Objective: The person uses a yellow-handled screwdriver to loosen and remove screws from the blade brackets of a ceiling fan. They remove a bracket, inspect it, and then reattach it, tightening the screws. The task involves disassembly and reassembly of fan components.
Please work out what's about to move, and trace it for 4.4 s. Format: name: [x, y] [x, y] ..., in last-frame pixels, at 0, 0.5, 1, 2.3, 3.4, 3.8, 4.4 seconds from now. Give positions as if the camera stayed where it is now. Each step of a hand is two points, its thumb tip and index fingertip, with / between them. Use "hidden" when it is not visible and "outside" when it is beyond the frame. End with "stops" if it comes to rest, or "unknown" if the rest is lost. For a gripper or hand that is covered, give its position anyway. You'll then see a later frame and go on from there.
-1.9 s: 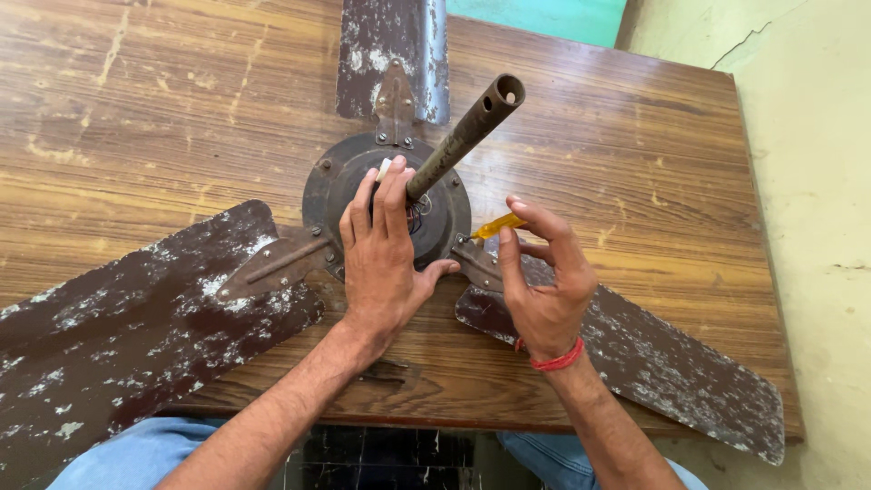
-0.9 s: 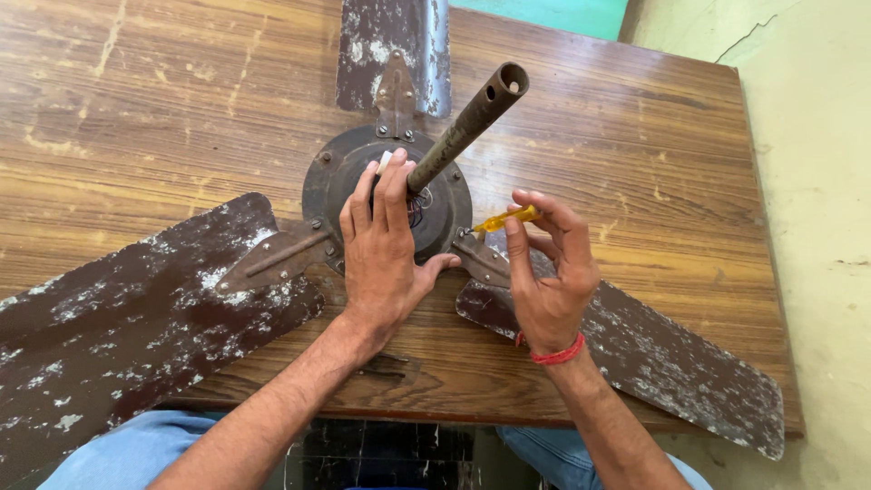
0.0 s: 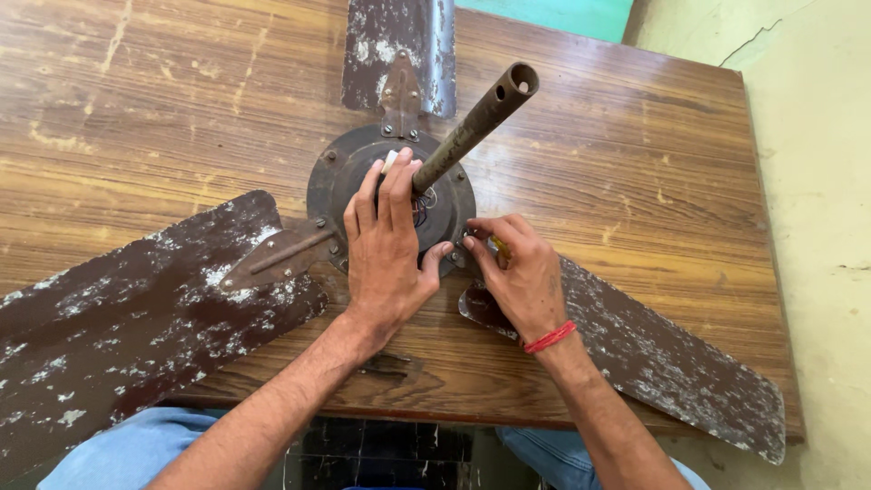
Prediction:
yellow-handled screwdriver: [498, 246] [504, 250] hidden [514, 235] [482, 244] [478, 246] [469, 252]
small metal screw: [467, 233] [470, 233] hidden [420, 336] stops
right hand: [468, 240]/[472, 223] [474, 246]/[472, 233] [432, 342]/[429, 328] [524, 230]/[523, 208] [480, 247]/[478, 225] [476, 252]/[478, 219] [479, 252]/[473, 230]

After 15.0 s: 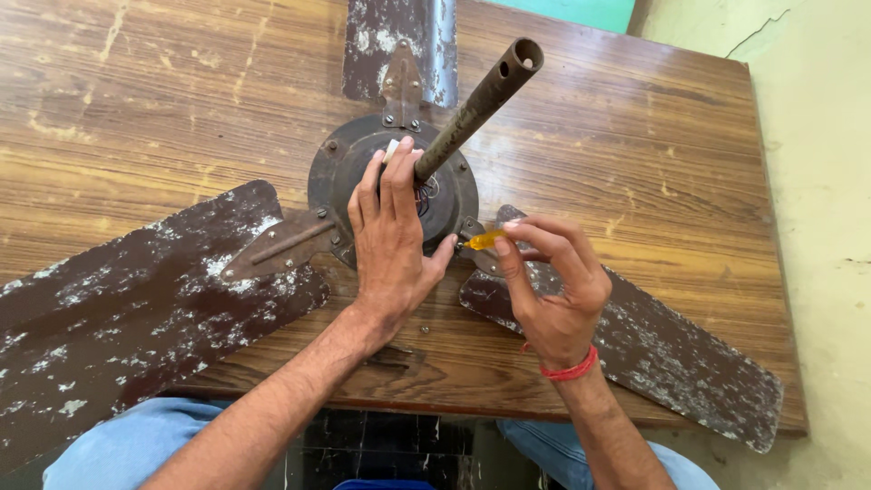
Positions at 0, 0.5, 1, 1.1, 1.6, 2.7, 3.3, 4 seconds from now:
yellow-handled screwdriver: [485, 240] [486, 238] [488, 239] [489, 237] [496, 236] hidden [502, 259] hidden
small metal screw: [459, 246] [459, 247] [458, 248] [459, 246] [462, 245] [458, 242] [462, 250] [426, 323]
right hand: [504, 240]/[512, 223] [504, 241]/[512, 222] [504, 239]/[512, 219] [505, 239]/[514, 219] [515, 237]/[524, 211] [459, 251]/[467, 238] [467, 259]/[472, 252] [436, 331]/[434, 318]

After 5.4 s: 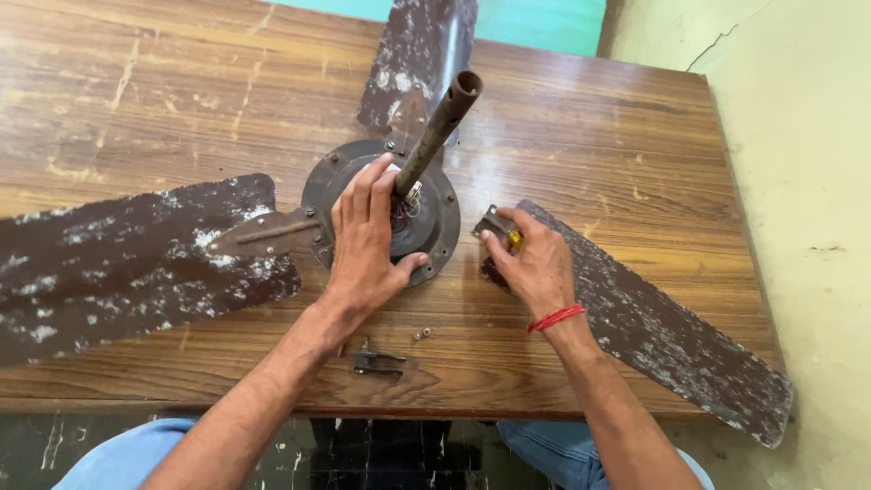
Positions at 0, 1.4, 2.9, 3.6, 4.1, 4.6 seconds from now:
yellow-handled screwdriver: [514, 238] [510, 210] [497, 221] [492, 226] stops
ceiling fan motor with downrod: [382, 214] [390, 209] [395, 224] stops
worn brown fan blade with bracket: [642, 329] [587, 257] stops
left hand: [428, 261]/[397, 169] [435, 215]/[409, 184] [450, 244]/[418, 197] [452, 242]/[421, 193] stops
right hand: [488, 234]/[499, 212] [518, 202]/[525, 188] [495, 215]/[508, 195] [488, 218]/[498, 198] [487, 222]/[492, 204] [489, 224]/[482, 209]

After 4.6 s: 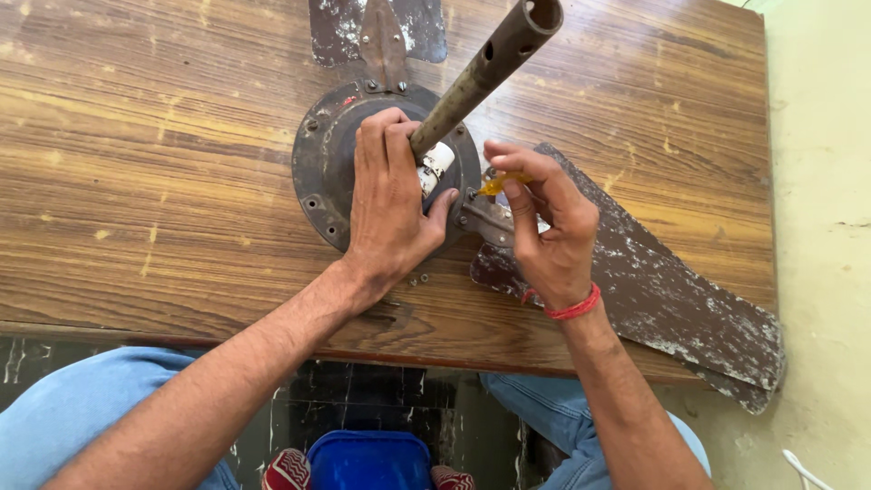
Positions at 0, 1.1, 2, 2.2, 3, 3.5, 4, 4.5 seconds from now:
right hand: [503, 180]/[498, 160] [514, 174]/[525, 146] [521, 173]/[530, 153] [522, 171]/[532, 154] [521, 173]/[531, 152] [523, 171]/[531, 153] stops

